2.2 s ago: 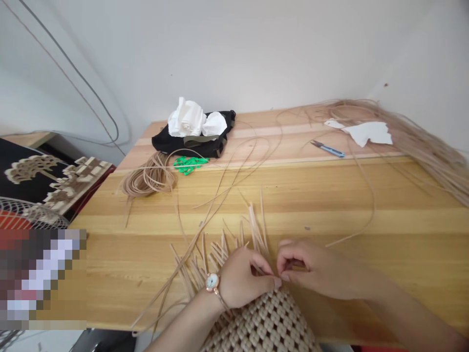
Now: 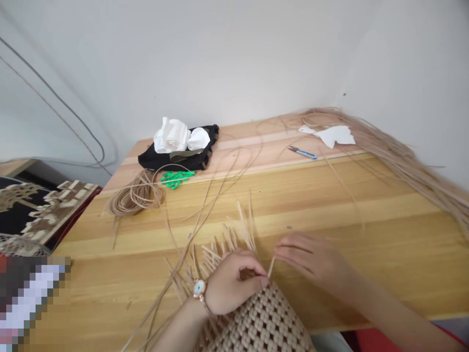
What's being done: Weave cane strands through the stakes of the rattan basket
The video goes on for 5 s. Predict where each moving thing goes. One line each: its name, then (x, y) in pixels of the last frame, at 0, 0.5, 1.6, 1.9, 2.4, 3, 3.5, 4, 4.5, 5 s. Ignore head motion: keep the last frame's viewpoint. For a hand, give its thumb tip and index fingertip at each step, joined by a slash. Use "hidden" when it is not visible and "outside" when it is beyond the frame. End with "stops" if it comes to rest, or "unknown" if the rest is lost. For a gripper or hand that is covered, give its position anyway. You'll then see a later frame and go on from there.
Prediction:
woven rattan basket: (262, 321) (261, 321) (263, 326) (264, 314) (257, 312) (259, 314) (261, 318) (251, 322) (252, 321) (254, 318)
long cane weaving strand: (363, 227) (375, 280) (363, 252) (371, 264) (438, 292) (435, 292) (431, 291) (416, 299) (325, 313) (281, 214)
left hand: (268, 279)/(269, 287) (266, 282)/(266, 287) (274, 284)/(272, 289) (262, 279)/(266, 288) (253, 273)/(253, 283) (262, 276)/(260, 286) (267, 281)/(263, 288) (255, 274)/(253, 281) (257, 273)/(254, 284) (261, 282)/(257, 285)
right hand: (286, 255)/(276, 258) (269, 274)/(267, 286) (272, 290)/(277, 288) (266, 284)/(258, 277) (262, 272)/(260, 271) (258, 258)/(254, 261) (267, 259)/(250, 261) (272, 287)/(269, 294) (263, 280)/(258, 286) (305, 171)/(298, 176)

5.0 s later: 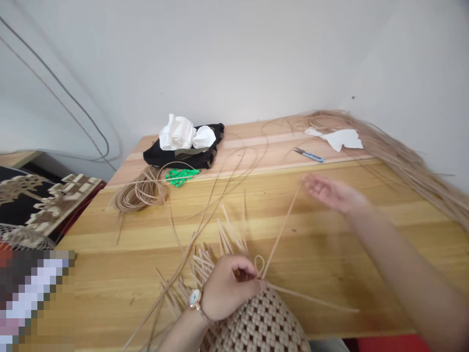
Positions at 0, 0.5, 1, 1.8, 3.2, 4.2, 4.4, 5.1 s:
woven rattan basket: (258, 321) (256, 321) (257, 322) (259, 325) (259, 316) (267, 303) (267, 300) (256, 315)
long cane weaving strand: (287, 217) (276, 195) (277, 194) (276, 195) (287, 200) (272, 233) (267, 232) (286, 209)
left hand: (265, 284)/(261, 287) (260, 277)/(258, 283) (262, 279)/(256, 283) (275, 287)/(270, 291) (256, 268)/(264, 282) (254, 255)/(264, 268) (250, 249)/(261, 257) (255, 248)/(254, 264)
right hand: (312, 174)/(304, 179) (273, 277)/(266, 276) (273, 264)/(266, 266) (264, 279)/(265, 278) (267, 265)/(260, 260) (268, 214)/(265, 214) (268, 207)/(264, 205) (262, 237)/(259, 241)

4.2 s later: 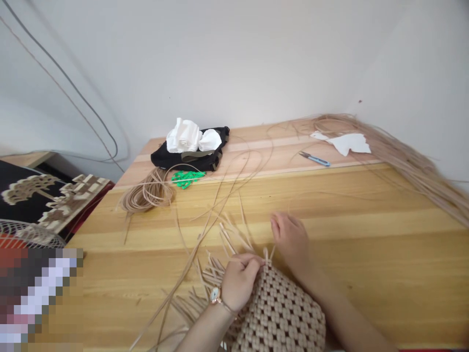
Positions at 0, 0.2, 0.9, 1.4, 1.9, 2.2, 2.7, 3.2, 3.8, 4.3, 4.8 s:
woven rattan basket: (273, 309) (273, 306) (262, 321) (259, 337) (255, 335) (260, 335) (265, 342) (265, 339) (267, 346) (278, 349) (273, 345)
long cane weaving strand: (277, 237) (271, 236) (292, 213) (303, 211) (296, 205) (298, 202) (299, 200) (303, 202) (308, 210) (306, 204) (309, 203)
left hand: (259, 259)/(269, 273) (255, 253)/(266, 261) (260, 252)/(260, 269) (265, 270)/(264, 279) (260, 278)/(256, 295) (275, 276)/(268, 287) (294, 301)/(292, 300) (290, 295)/(287, 304) (285, 291)/(282, 310) (299, 299)/(303, 306) (304, 303)/(302, 310)
right hand: (273, 218)/(270, 218) (273, 210)/(269, 208) (268, 241)/(264, 245) (267, 280)/(267, 280) (280, 301)/(277, 299) (283, 301)/(273, 288) (295, 297)/(282, 287) (301, 305)/(291, 299) (304, 327)/(309, 325) (313, 305)/(306, 310) (309, 298)/(310, 305)

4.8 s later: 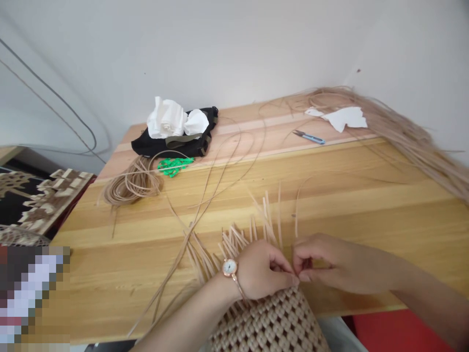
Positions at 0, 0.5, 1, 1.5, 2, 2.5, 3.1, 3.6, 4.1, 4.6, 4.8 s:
woven rattan basket: (267, 321) (265, 315) (260, 308) (264, 305) (263, 310) (265, 314) (267, 309) (260, 303) stops
long cane weaving strand: (304, 182) (309, 179) (335, 191) (400, 245) (371, 283) (348, 309) (346, 308) (368, 288) (296, 294) (306, 304) (305, 304)
left hand: (298, 281)/(296, 286) (290, 275)/(288, 282) (265, 266)/(273, 268) (260, 270)/(262, 272) (266, 267)/(271, 273) (275, 273)/(272, 274) (270, 269)/(271, 281) (257, 256)/(260, 262) (263, 254)/(263, 263) (278, 261)/(277, 263) (278, 260)/(276, 262)
right hand: (302, 276)/(304, 282) (303, 260)/(303, 265) (285, 220)/(274, 223) (282, 252)/(265, 254) (257, 250)/(256, 261) (261, 252)/(263, 264) (268, 272)/(264, 269) (259, 258)/(260, 256) (269, 246)/(267, 247) (278, 241)/(277, 244) (276, 241)/(277, 243)

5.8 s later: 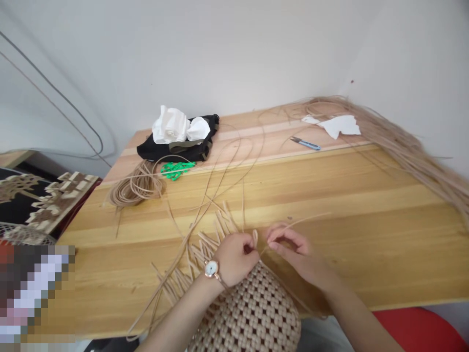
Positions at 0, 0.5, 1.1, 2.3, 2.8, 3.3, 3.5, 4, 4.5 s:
long cane weaving strand: (308, 309) (304, 305) (286, 230) (251, 320) (329, 274) (322, 264) (317, 270) (337, 265) (330, 258)
left hand: (255, 253)/(255, 261) (260, 258)/(263, 261) (259, 255)/(258, 253) (253, 257)/(254, 254) (256, 256)/(252, 255) (264, 256)/(261, 259) (269, 261)/(265, 262) (269, 261)/(262, 259) (274, 266)/(267, 261)
right hand: (271, 243)/(268, 245) (258, 237)/(256, 237) (266, 246)/(265, 259) (251, 271)/(249, 277) (263, 252)/(260, 254) (264, 241)/(267, 249) (261, 241)/(266, 248) (275, 273)/(278, 275) (273, 246)/(268, 250)

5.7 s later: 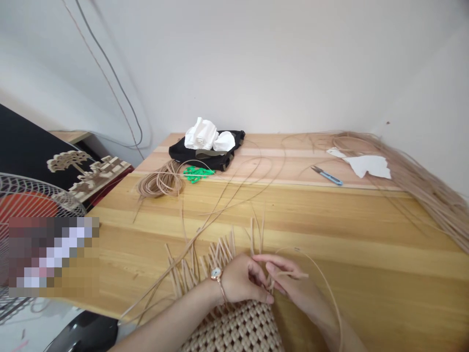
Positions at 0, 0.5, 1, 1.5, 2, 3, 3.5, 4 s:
long cane weaving strand: (330, 288) (328, 294) (341, 306) (337, 304) (354, 316) (388, 341) (375, 342) (370, 323)
left hand: (276, 304)/(270, 296) (274, 265)/(264, 293) (277, 283)/(265, 296) (271, 269)/(265, 295) (261, 281)/(264, 297) (260, 281)/(262, 300) (259, 278)/(257, 300) (268, 295)/(259, 308)
right hand: (265, 261)/(254, 260) (263, 259)/(258, 267) (265, 263)/(266, 277) (259, 254)/(257, 267) (279, 261)/(299, 284) (282, 290)/(274, 293) (264, 297)/(264, 305) (268, 303)/(269, 308)

